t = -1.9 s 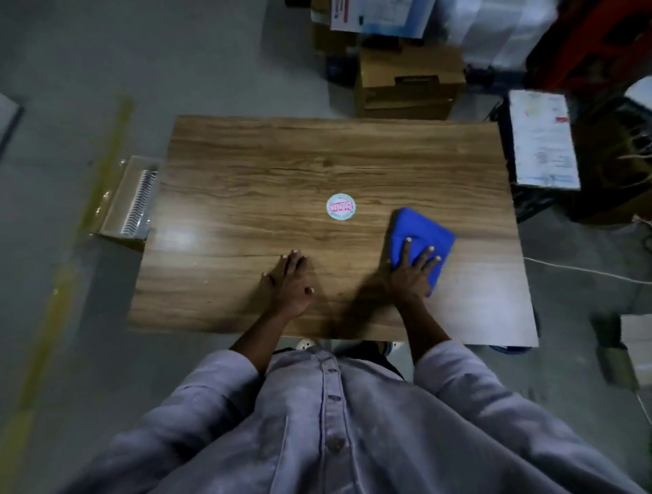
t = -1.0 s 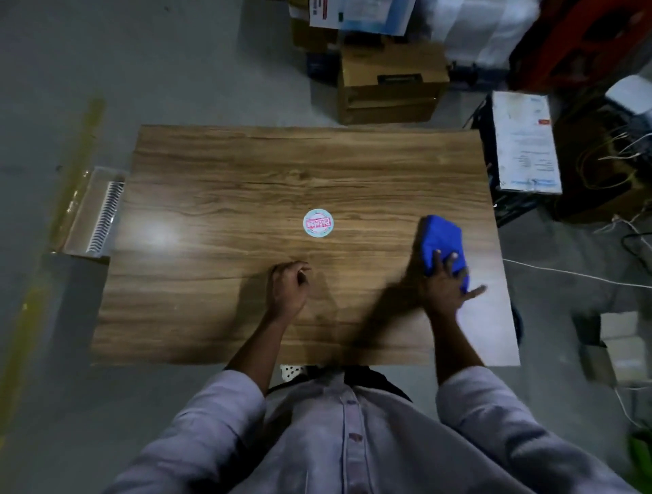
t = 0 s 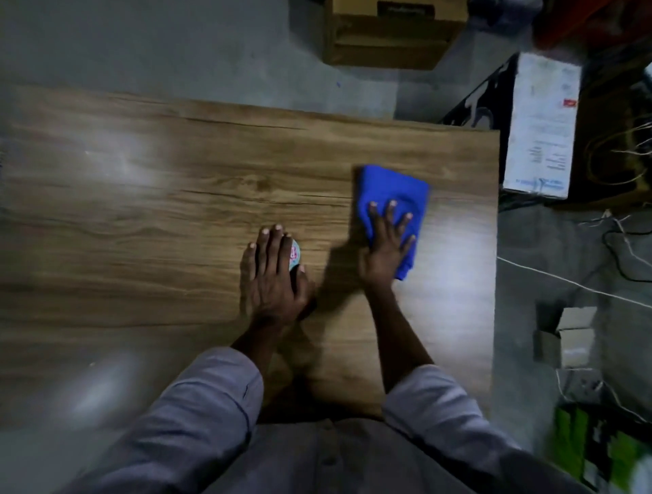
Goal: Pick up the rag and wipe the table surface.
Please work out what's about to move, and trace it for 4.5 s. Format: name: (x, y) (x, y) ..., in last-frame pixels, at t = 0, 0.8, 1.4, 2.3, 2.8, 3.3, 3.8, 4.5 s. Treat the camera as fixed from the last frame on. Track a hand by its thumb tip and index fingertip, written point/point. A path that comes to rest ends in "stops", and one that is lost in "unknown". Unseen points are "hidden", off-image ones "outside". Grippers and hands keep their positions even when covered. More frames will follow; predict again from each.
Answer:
blue cloth rag: (393, 212) (439, 151) (313, 191) (299, 203) (296, 176) (273, 198) (318, 170) (331, 208)
right hand: (358, 250)/(374, 208) (399, 178)/(420, 140) (269, 224)/(301, 175) (308, 233)/(281, 209) (291, 207)/(275, 176) (275, 227)/(255, 201) (298, 193)/(304, 155) (329, 242)/(313, 211)

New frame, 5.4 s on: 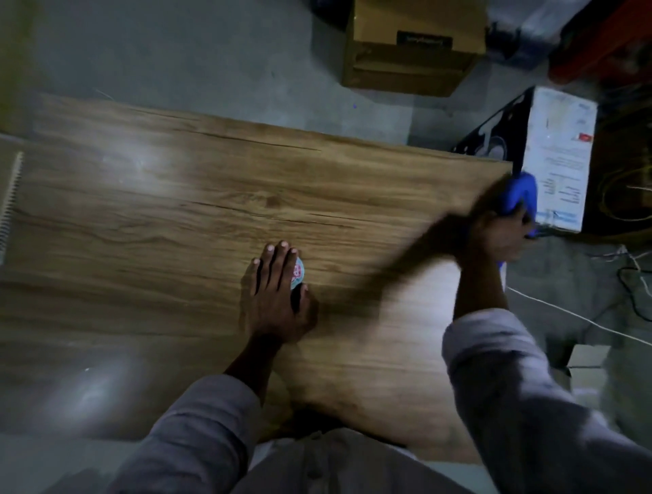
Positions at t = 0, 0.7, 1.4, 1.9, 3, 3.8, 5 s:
blue cloth rag: (520, 204) (388, 259) (356, 317) (418, 378) (380, 405) (464, 281) (338, 216)
left hand: (303, 288)/(290, 250) (303, 291)/(290, 253) (300, 294)/(293, 258) (297, 370)/(285, 336) (223, 448)/(231, 441) (310, 319)/(297, 304) (308, 270)/(281, 239)
right hand: (498, 199)/(520, 194) (364, 282)/(382, 245) (335, 350)/(341, 312) (391, 405)/(413, 361) (389, 432)/(398, 402) (474, 302)/(472, 287) (329, 245)/(321, 216)

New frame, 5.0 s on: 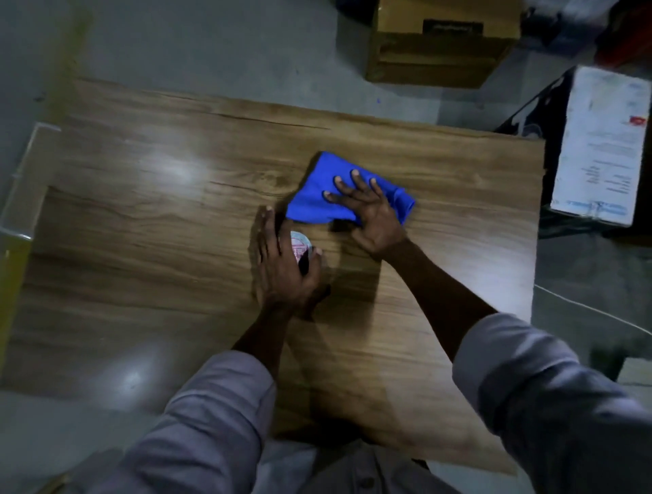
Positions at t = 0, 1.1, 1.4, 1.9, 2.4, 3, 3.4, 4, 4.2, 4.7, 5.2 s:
blue cloth rag: (346, 194) (299, 382) (285, 436) (387, 406) (205, 435) (337, 381) (362, 303) (394, 192) (375, 138) (379, 130) (356, 128)
left hand: (315, 249)/(287, 217) (267, 420)/(280, 371) (257, 467)/(272, 419) (231, 425)/(237, 396) (172, 419)/(179, 396) (234, 376)/(240, 353) (236, 298)/(235, 279) (257, 233)/(246, 198) stops
right hand: (337, 223)/(330, 195) (299, 422)/(281, 377) (271, 470)/(265, 428) (375, 438)/(392, 393) (217, 460)/(218, 419) (313, 403)/(329, 365) (373, 326)/(383, 290) (354, 187)/(388, 166) (339, 139)/(366, 118) (355, 143)/(372, 116) (337, 153)/(346, 115)

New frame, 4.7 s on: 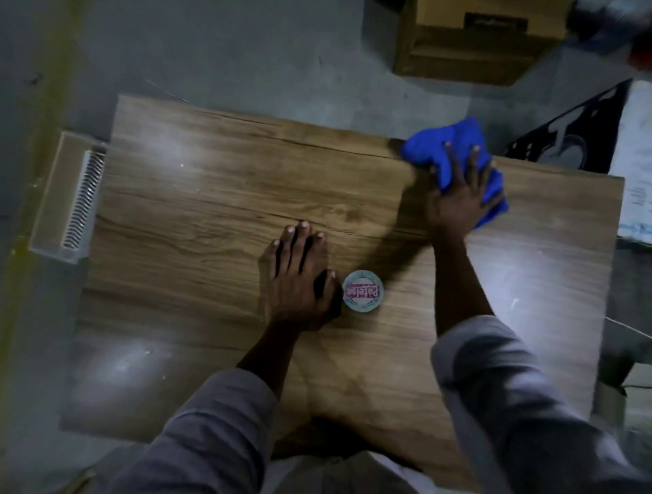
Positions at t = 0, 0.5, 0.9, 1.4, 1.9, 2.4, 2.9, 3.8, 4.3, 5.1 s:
blue cloth rag: (459, 166) (435, 163) (407, 195) (382, 259) (356, 311) (375, 331) (391, 361) (378, 405) (324, 439) (358, 417)
left hand: (328, 272)/(316, 234) (329, 273)/(316, 233) (330, 276)/(316, 235) (330, 287)/(318, 246) (334, 351)/(336, 306) (328, 367)/(330, 320) (321, 401)/(326, 350) (327, 450)/(323, 405) (307, 448)/(312, 421) (291, 463)/(293, 416)
right hand: (432, 178)/(452, 149) (411, 188)/(425, 147) (405, 232)/(396, 185) (378, 288)/(369, 251) (341, 350)/(336, 295) (353, 365)/(350, 316) (370, 396)/(373, 335) (383, 416)/(379, 373) (305, 464)/(314, 438) (320, 443)/(325, 402)

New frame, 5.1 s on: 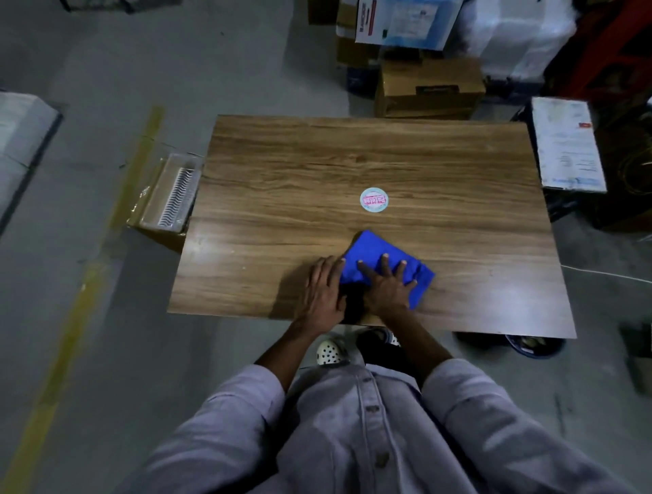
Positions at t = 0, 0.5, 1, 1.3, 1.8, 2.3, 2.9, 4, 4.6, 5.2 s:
blue cloth rag: (385, 267) (366, 287) (357, 295) (380, 257) (356, 310) (358, 288) (391, 241) (386, 138) (382, 131) (376, 129)
left hand: (342, 298)/(339, 262) (347, 275)/(355, 266) (312, 244)/(320, 240) (355, 283)/(370, 248) (353, 332)/(353, 321) (345, 320)/(356, 292) (336, 243)/(344, 236) (336, 179)/(329, 159) stops
right hand: (361, 290)/(360, 267) (357, 306)/(353, 287) (378, 300)/(363, 274) (362, 280)/(359, 268) (371, 338)/(370, 330) (366, 317)/(357, 300) (380, 263)/(395, 248) (366, 136)/(378, 123) (365, 129)/(376, 115) (361, 136)/(363, 119)

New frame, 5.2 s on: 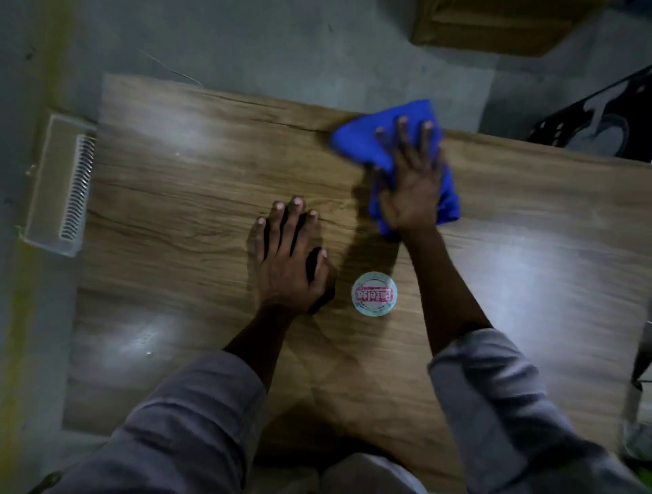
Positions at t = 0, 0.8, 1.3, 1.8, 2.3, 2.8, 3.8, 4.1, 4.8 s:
blue cloth rag: (403, 159) (402, 215) (384, 270) (345, 357) (333, 361) (366, 375) (261, 433) (195, 489) (319, 457)
left hand: (318, 250)/(306, 211) (320, 253)/(307, 211) (315, 252)/(306, 213) (302, 251)/(308, 219) (260, 334)/(280, 301) (228, 451)/(255, 406) (153, 485)/(176, 458) (146, 482)/(170, 464) (166, 451)/(184, 434)
right hand: (374, 168)/(383, 130) (402, 203)/(396, 192) (400, 261)/(388, 266) (329, 370)/(335, 345) (313, 395)/(308, 356) (323, 393)/(341, 358) (224, 434)/(247, 403) outside/(207, 462) (306, 463)/(325, 438)

